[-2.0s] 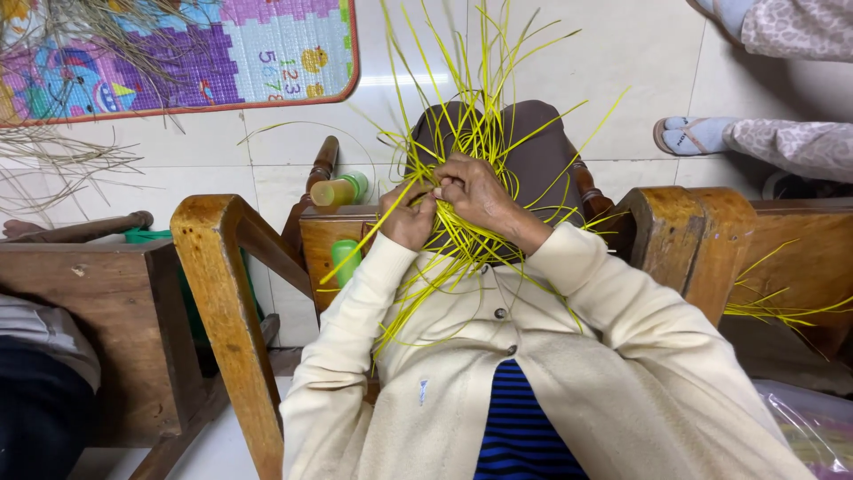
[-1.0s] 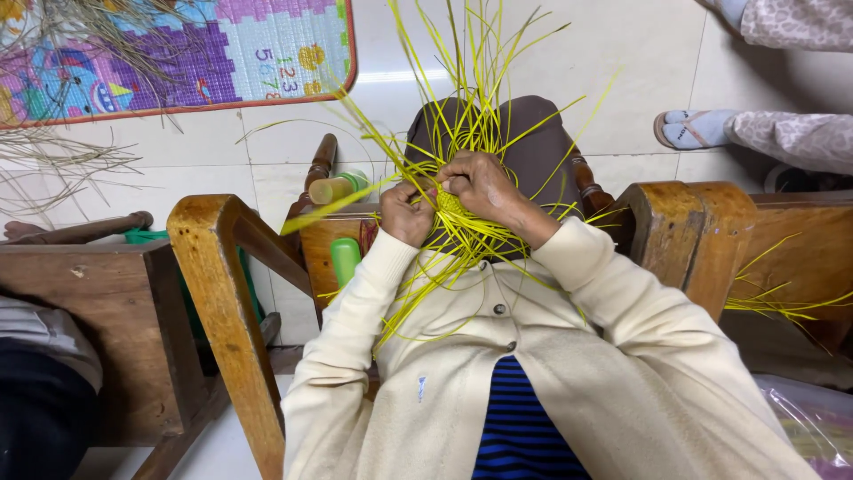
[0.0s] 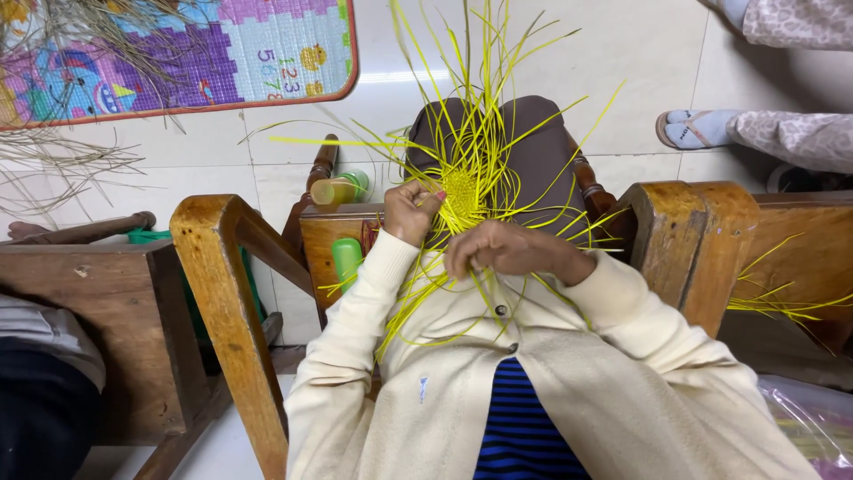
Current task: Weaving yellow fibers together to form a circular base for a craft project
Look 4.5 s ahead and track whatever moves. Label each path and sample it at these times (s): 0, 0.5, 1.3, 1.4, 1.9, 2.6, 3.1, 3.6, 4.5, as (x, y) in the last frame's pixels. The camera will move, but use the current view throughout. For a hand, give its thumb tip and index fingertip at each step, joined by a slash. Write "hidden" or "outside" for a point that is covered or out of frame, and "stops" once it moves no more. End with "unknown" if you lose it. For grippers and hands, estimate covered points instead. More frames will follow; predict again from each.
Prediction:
left hand: (437, 198)/(440, 195) (446, 194)/(441, 185) (442, 194)/(446, 180) (441, 195)/(445, 167) (443, 189)/(417, 174) (432, 172)/(436, 167) (444, 174)/(434, 177) (337, 205)/(329, 205) (428, 184)/(433, 186)
right hand: (473, 257)/(455, 276) (448, 197)/(435, 175) (449, 191)/(441, 183) (449, 191)/(442, 185) (390, 251)/(396, 259) (449, 203)/(451, 184) (456, 176)/(458, 181) (447, 176)/(457, 181) (442, 172)/(432, 170)

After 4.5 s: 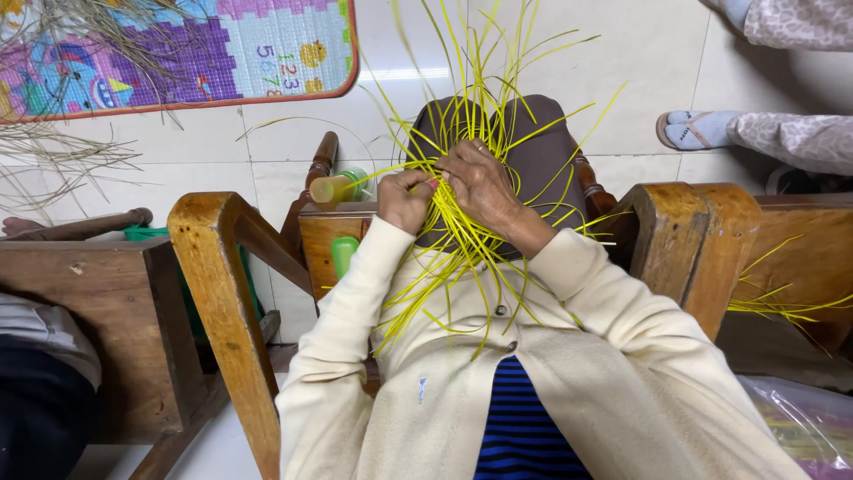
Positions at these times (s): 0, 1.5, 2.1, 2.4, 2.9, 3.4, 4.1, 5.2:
yellow woven fiber base with loose strands: (450, 185) (454, 194) (456, 197) (461, 205) (457, 199) (459, 201) (452, 197) (460, 189)
left hand: (431, 182)/(435, 184) (429, 190)/(437, 189) (429, 194)/(438, 195) (441, 193)/(444, 196) (433, 191)/(443, 190) (444, 196)/(443, 198) (426, 193)/(434, 191) (439, 180)/(439, 181)
right hand: (446, 170)/(435, 168) (445, 200)/(440, 203) (446, 200)/(449, 208) (449, 153)/(439, 158) (446, 185)/(446, 188) (452, 173)/(446, 177) (440, 187)/(430, 181) (464, 200)/(459, 196)

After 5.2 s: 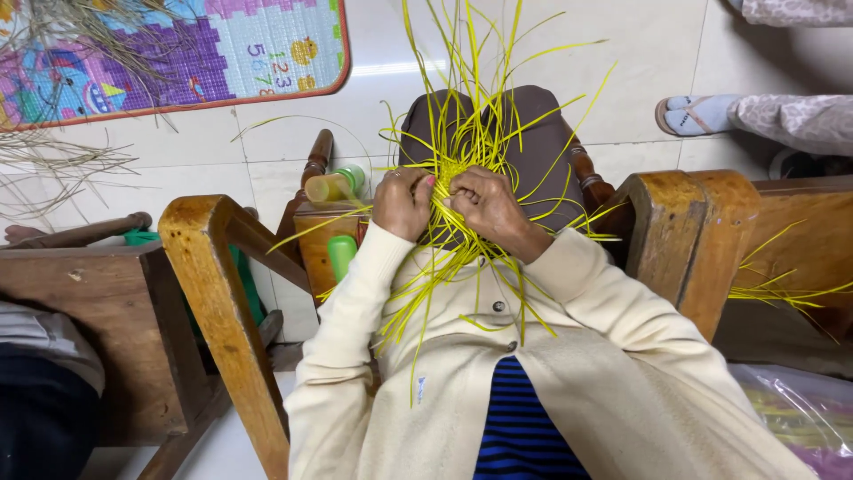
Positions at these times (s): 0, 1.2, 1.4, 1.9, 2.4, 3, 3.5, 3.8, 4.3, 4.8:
left hand: (428, 177)/(429, 178) (440, 182)/(442, 175) (438, 180)/(430, 164) (442, 182)/(429, 172) (426, 193)/(416, 195) (443, 181)/(427, 179) (424, 174)/(429, 174) (425, 178)/(431, 178) stops
right hand: (455, 196)/(449, 192) (446, 178)/(437, 176) (443, 177)/(438, 176) (405, 232)/(401, 239) (439, 198)/(451, 183) (437, 200)/(437, 166) (437, 184)/(436, 156) (433, 164)/(428, 161) (444, 206)/(436, 208) (449, 185)/(442, 192)

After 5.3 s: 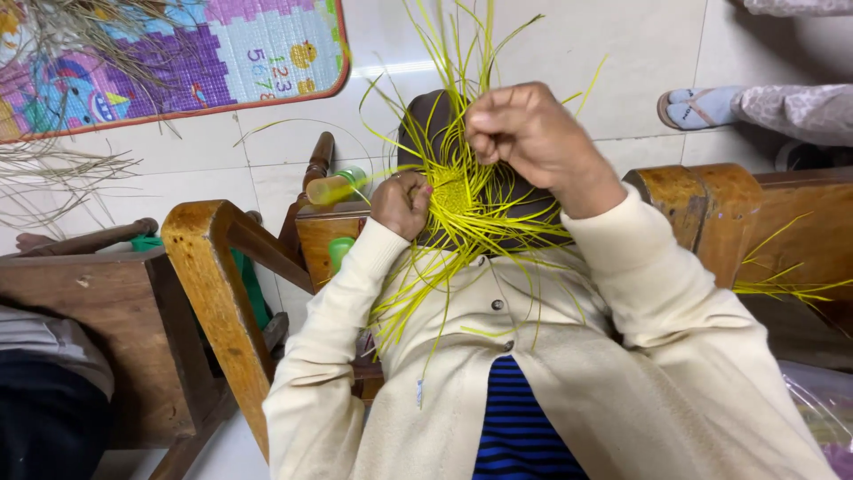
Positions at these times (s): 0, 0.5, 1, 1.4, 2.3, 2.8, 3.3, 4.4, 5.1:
left hand: (429, 190)/(427, 194) (434, 186)/(439, 182) (429, 191)/(440, 190) (443, 196)/(442, 188) (444, 189)/(438, 172) (437, 188)/(438, 158) (432, 185)/(431, 179) stops
right hand: (468, 125)/(473, 135) (441, 183)/(434, 178) (448, 206)/(448, 215) (455, 217)/(460, 212) (452, 191)/(446, 168) (441, 185)/(438, 184) (415, 207)/(409, 218) (443, 186)/(440, 177) (449, 193)/(436, 197)

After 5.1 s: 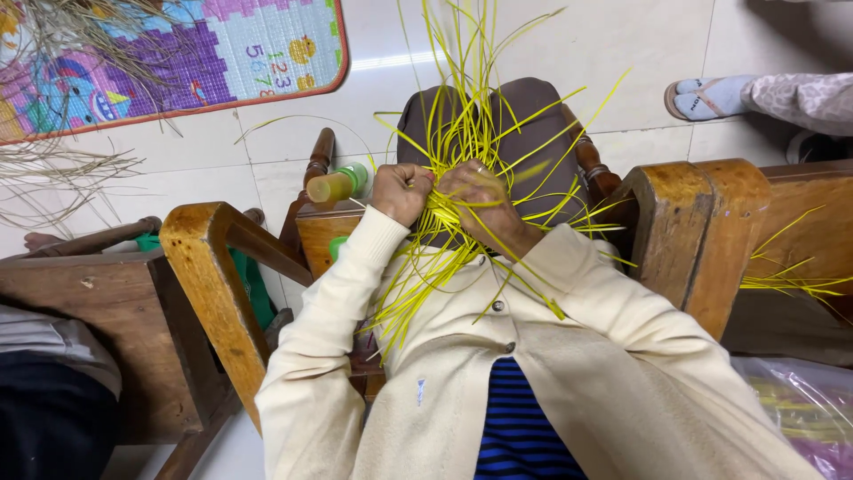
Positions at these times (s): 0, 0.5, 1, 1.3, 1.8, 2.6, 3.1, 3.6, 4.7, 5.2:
left hand: (425, 177)/(435, 178) (420, 182)/(430, 184) (438, 188)/(432, 181) (438, 183)/(426, 171) (432, 187)/(435, 175) (437, 188)/(436, 181) (423, 182)/(432, 180) (425, 185)/(432, 183) (415, 178)/(415, 182) (415, 185)/(416, 189)
right hand: (447, 189)/(434, 193) (447, 184)/(440, 191) (445, 168)/(439, 168) (447, 171)/(441, 172) (439, 182)/(432, 179) (408, 216)/(395, 218) (439, 167)/(434, 164) (450, 193)/(448, 200) (428, 168)/(425, 181) (432, 171)/(427, 178)

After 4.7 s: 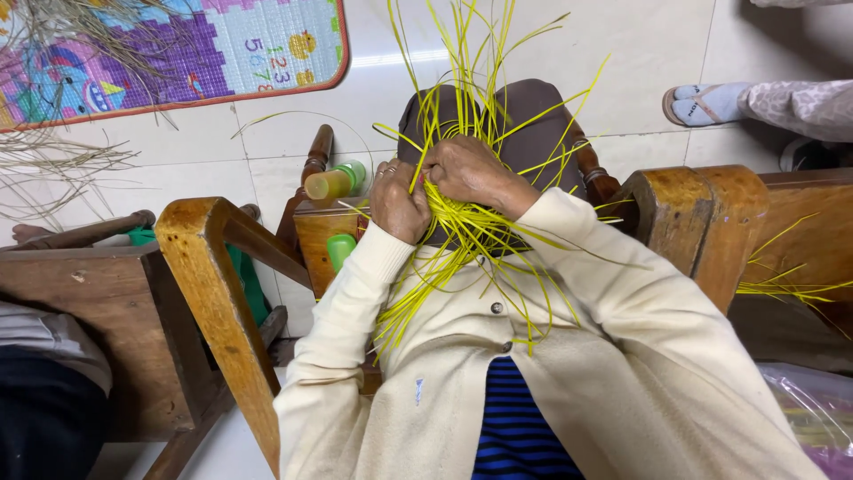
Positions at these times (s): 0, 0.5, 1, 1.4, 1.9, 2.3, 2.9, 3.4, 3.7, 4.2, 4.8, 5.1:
left hand: (417, 176)/(416, 181) (416, 184)/(417, 187) (418, 186)/(419, 189) (380, 158)/(357, 152) (427, 177)/(434, 181) (424, 166)/(426, 169) (427, 171)/(436, 167) (430, 178)/(437, 179) (426, 177)/(436, 172) (423, 177)/(431, 174) (438, 177)/(432, 192) (433, 170)/(426, 190)
right hand: (430, 167)/(427, 179) (434, 170)/(428, 177) (444, 175)/(445, 184) (439, 193)/(456, 178) (443, 202)/(450, 206) (446, 208)/(442, 192) (441, 190)/(434, 178) (446, 179)/(442, 163) (439, 181)/(435, 176) (439, 184)/(435, 172) (465, 238)/(455, 242) (483, 249)/(462, 250)

